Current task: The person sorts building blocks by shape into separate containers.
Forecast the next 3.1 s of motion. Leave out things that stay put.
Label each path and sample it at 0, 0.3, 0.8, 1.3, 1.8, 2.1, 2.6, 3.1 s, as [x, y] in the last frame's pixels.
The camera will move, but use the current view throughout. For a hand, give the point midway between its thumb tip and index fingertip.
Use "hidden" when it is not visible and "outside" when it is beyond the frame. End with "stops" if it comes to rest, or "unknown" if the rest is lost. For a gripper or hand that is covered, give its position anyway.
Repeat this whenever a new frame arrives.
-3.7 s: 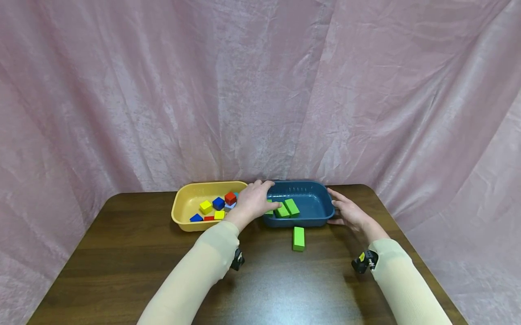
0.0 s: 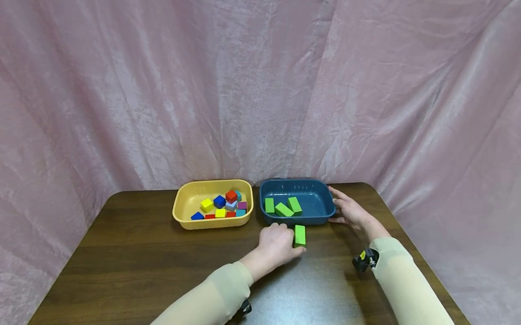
green rectangular block: [300, 236] [300, 235] [300, 235] [301, 234] [302, 236] [303, 239] [310, 238] [308, 220]
left hand: [293, 246] [295, 244] [296, 241] [295, 241] [291, 242] [292, 241] [298, 239] [298, 220]

